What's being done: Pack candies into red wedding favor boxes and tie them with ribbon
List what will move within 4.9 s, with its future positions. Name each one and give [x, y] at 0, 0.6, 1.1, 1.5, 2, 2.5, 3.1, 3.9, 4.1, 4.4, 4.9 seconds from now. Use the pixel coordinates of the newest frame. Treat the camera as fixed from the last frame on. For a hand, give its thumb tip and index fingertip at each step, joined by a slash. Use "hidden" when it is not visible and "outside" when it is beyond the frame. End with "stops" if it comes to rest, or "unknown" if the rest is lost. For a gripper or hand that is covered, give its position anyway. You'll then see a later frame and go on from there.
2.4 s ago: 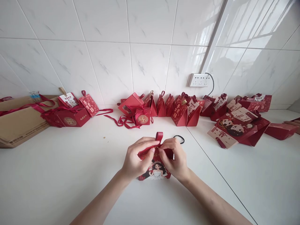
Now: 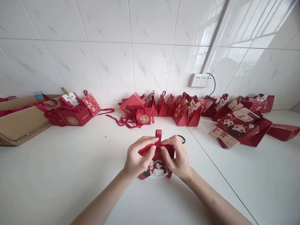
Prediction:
red favor box with bride and groom picture and loop handle: [156, 162] [156, 162] [156, 162] [156, 162] [157, 161] [160, 155] stops
left hand: [154, 146]/[160, 140] [154, 145]/[160, 140] [154, 145]/[160, 140] [155, 146]/[160, 141] [155, 147]/[157, 138] [156, 149]/[156, 147] [156, 149]/[156, 146] [156, 149]/[156, 147] [156, 149]/[156, 147] [157, 149]/[156, 148] [158, 151]/[156, 153]
right hand: [163, 146]/[162, 146] [163, 145]/[162, 146] [163, 146]/[162, 146] [163, 147]/[162, 146] [164, 146]/[163, 146] [168, 150]/[171, 135] [168, 147]/[169, 135] [169, 146]/[169, 135] [169, 146]/[169, 136] [169, 145]/[169, 136] [167, 144]/[166, 138]

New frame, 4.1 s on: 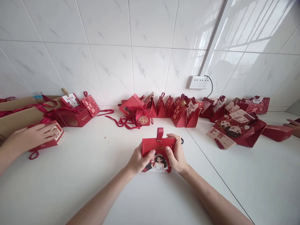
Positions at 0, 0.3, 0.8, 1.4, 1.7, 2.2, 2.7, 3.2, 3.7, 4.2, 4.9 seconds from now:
red favor box with bride and groom picture and loop handle: [158, 155] [158, 155] [159, 156] [156, 160] stops
right hand: [167, 146]/[167, 136] [167, 145]/[167, 136] [165, 144]/[164, 139] [163, 147]/[160, 146] [163, 147]/[159, 146] [163, 148]/[160, 148] stops

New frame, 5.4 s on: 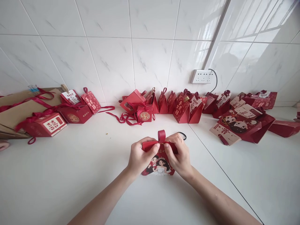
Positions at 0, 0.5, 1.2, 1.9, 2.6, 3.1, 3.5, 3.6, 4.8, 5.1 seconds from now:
red favor box with bride and groom picture and loop handle: [158, 158] [158, 158] [158, 158] [154, 154] [161, 129] [177, 145] [177, 144] [166, 134] [161, 127] [166, 139]
left hand: [158, 143]/[158, 147] [158, 143]/[158, 147] [158, 143]/[159, 146] [152, 140]/[151, 143] [150, 136]/[142, 129] [162, 156]/[157, 136] [163, 156]/[159, 139] [163, 154]/[153, 136] [155, 138]/[155, 133] [166, 158]/[159, 139]
right hand: [166, 143]/[164, 145] [167, 143]/[164, 145] [166, 142]/[164, 145] [165, 148]/[166, 134] [174, 128]/[173, 127] unknown

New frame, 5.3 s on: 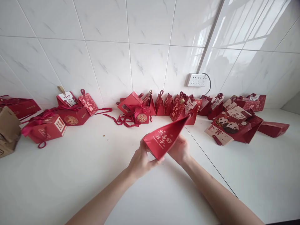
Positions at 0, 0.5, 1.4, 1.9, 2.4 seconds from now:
red favor box with bride and groom picture and loop handle: [164, 139] [159, 136] [161, 132] [160, 130] [149, 144]
left hand: [163, 159]/[154, 139] [143, 132]/[154, 141] unknown
right hand: [175, 129]/[165, 132] [167, 131]/[168, 145] [174, 132]/[174, 141] [165, 136]/[163, 138] [162, 145]/[159, 148]

